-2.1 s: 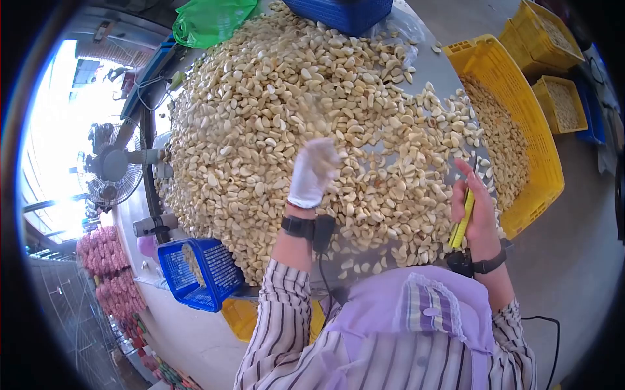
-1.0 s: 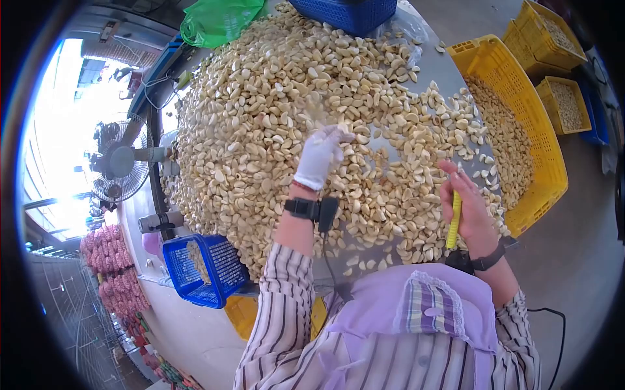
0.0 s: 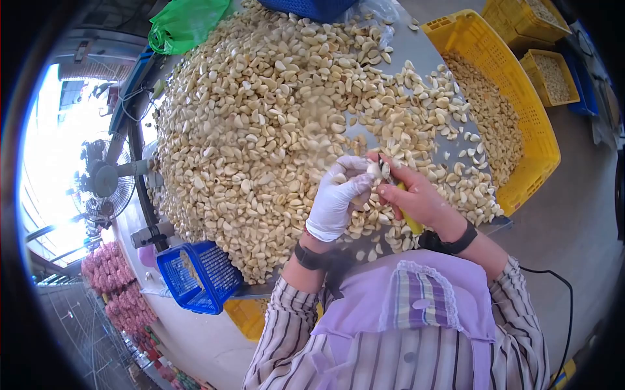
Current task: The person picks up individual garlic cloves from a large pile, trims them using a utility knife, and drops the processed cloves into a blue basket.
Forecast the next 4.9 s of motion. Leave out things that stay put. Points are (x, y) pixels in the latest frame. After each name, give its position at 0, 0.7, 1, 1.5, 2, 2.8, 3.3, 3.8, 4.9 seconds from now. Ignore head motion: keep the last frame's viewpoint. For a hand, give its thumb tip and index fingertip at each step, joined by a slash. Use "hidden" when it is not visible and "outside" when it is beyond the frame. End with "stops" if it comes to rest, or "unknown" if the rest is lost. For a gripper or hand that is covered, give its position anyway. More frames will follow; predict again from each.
yellow utility knife: (401, 197) (413, 200) (418, 196) (432, 188) (421, 183) (431, 183) (403, 195) (410, 193) (399, 191)
handful of garlic cloves: (342, 179) (337, 194) hidden hidden hidden hidden (326, 173) (331, 199) (343, 179)
peeled garlic clove: hidden hidden hidden hidden hidden hidden (336, 147) (402, 164) hidden
left hand: (368, 177)/(365, 166) (321, 188)/(335, 171) (310, 131)/(308, 123) (261, 110)/(261, 108) (317, 131)/(321, 120) (276, 114)/(266, 121) (328, 151)/(334, 141) (320, 188)/(330, 184) (367, 170)/(372, 160)
right hand: (379, 191)/(373, 156) (394, 177)/(380, 156) (403, 164)/(388, 147) (429, 149)/(409, 138) (419, 143)/(392, 137) (431, 145)/(408, 142) (391, 174)/(382, 150) (395, 170)/(382, 150) (384, 185)/(377, 151)

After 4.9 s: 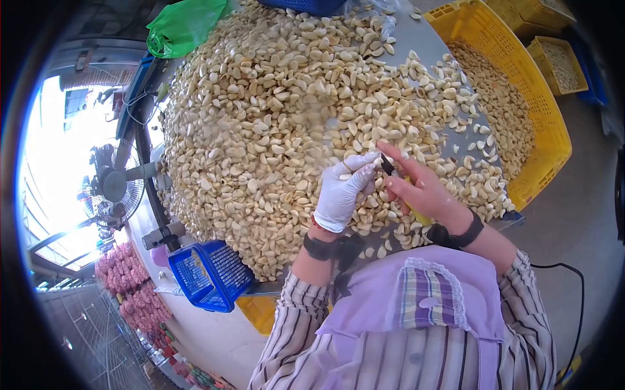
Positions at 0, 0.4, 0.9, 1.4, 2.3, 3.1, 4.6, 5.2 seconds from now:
yellow utility knife: (405, 189) (407, 196) (440, 183) (412, 192) (437, 185) (424, 199) (442, 195) (427, 199)
handful of garlic cloves: (347, 177) (361, 198) (357, 135) (362, 183) (198, 254) hidden hidden hidden
peeled garlic clove: hidden hidden hidden hidden hidden hidden (394, 146) (408, 169)
left hand: (371, 167)/(377, 157) (354, 172)/(366, 173) (369, 133)/(364, 125) (368, 162)/(372, 142) (181, 250)/(182, 243) (329, 182)/(322, 175) (405, 152)/(393, 141) (405, 181)/(396, 170)
right hand: (389, 183)/(382, 147) (394, 178)/(382, 154) (436, 143)/(421, 129) (394, 187)/(386, 151) (430, 147)/(413, 132) (412, 167)/(397, 152) (432, 168)/(425, 139) (414, 187)/(401, 157)

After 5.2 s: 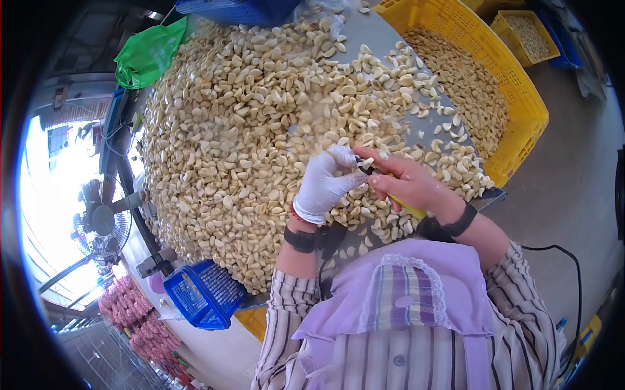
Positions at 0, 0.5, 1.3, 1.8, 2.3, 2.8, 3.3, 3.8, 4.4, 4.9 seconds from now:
yellow utility knife: (391, 190) (425, 166) (454, 152) (432, 162) (412, 176) (418, 175) (427, 170) (395, 187) (397, 188) (435, 173)
handful of garlic cloves: hidden hidden (275, 114) (288, 127) (302, 142) (319, 160) hidden hidden hidden (182, 254)
peeled garlic clove: hidden hidden hidden hidden hidden hidden (356, 142) (362, 160) (360, 161) hidden
left hand: (365, 176)/(354, 166) (393, 120)/(390, 113) (259, 92)/(272, 92) (353, 100)/(344, 106) (363, 128)/(365, 118) (306, 145)/(332, 134) (361, 145)/(356, 143) (374, 165)/(372, 152) (371, 167)/(368, 151) (170, 250)/(175, 240)
right hand: (374, 180)/(359, 152) (417, 128)/(404, 117) (462, 111)/(437, 102) (433, 120)/(411, 115) (400, 151)/(394, 124) (406, 137)/(389, 123) (422, 132)/(406, 122) (377, 173)/(366, 141) (380, 176)/(370, 144) (429, 133)/(410, 121)

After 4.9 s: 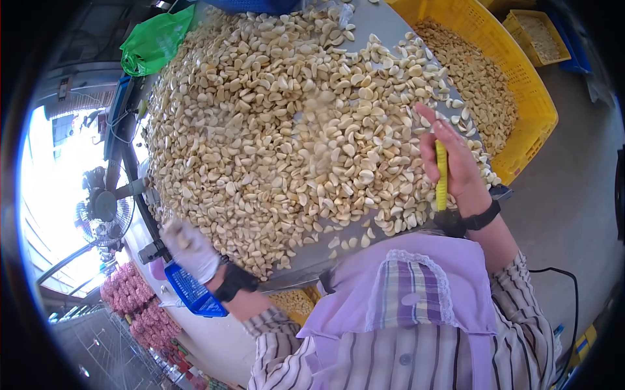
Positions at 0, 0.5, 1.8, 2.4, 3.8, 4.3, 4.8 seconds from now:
yellow utility knife: (441, 166) (430, 156) (415, 188) (428, 178) (437, 167) (430, 167) (432, 171)
left hand: (169, 235)/(175, 225) (227, 215)/(216, 205) (324, 192)/(331, 182) (334, 153)/(317, 139) (336, 139)/(336, 120) (357, 188)/(349, 178) (358, 171)/(357, 162)
right hand: (436, 124)/(417, 112) (431, 113)/(407, 108) (388, 164)/(375, 139) (414, 148)/(401, 132) (428, 125)/(410, 118) (423, 122)/(405, 119) (424, 128)/(406, 123)

